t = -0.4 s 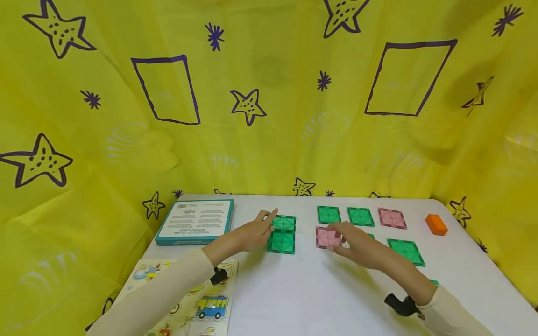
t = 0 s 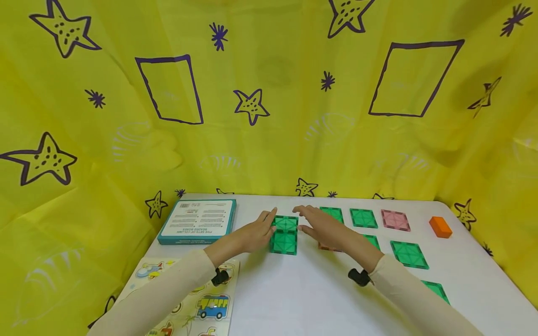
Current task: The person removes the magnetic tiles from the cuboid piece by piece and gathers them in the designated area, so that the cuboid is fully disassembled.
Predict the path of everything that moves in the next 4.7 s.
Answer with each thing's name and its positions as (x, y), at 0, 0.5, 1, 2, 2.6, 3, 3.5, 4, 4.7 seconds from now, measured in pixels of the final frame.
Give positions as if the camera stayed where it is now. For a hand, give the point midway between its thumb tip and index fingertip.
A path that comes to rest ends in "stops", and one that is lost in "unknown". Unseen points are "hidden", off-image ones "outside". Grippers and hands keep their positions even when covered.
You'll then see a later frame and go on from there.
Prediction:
green square magnetic tile: (287, 224) (284, 223) (285, 223) (289, 219) (315, 209) (341, 221) (373, 260) (377, 282) (378, 287)
left hand: (281, 218) (280, 218) (279, 218) (280, 218) (282, 221) (280, 222) (281, 227) stops
right hand: (299, 221) (288, 220) (287, 220) (292, 213) (318, 201) (349, 214) (375, 249) (378, 271) (377, 279)

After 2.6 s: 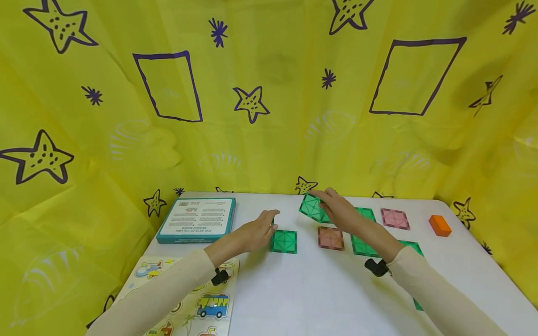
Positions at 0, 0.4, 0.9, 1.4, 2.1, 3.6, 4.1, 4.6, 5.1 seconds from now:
green square magnetic tile: (315, 208) (342, 220) (374, 260) (379, 281) (380, 286) hidden hidden hidden (373, 287)
left hand: (282, 219) (280, 221) (281, 226) (280, 229) (278, 228) (280, 228) (280, 229) (278, 230) (282, 232)
right hand: (318, 200) (350, 213) (376, 248) (378, 270) (377, 277) (288, 241) (292, 242) (294, 245) (298, 246)

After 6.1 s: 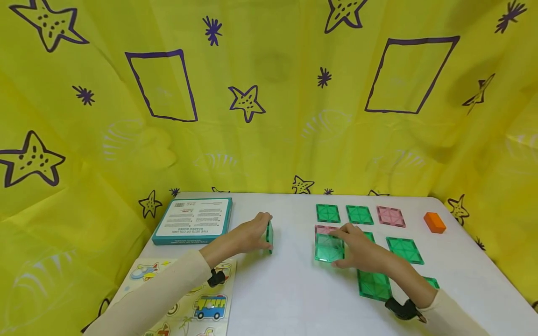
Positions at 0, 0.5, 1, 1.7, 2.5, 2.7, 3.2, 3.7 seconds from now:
green square magnetic tile: (329, 248) (329, 271) stops
green square magnetic tile: (270, 235) (269, 235) (269, 235) (269, 235) (270, 235) (270, 234) (273, 234) (293, 226)
left hand: (277, 234) (276, 234) (275, 233) (277, 233) (277, 236) (276, 237) (271, 235) (266, 262)
right hand: (333, 251) (333, 277) (338, 286) (325, 275) (274, 237) (272, 240) (278, 237) (297, 227)

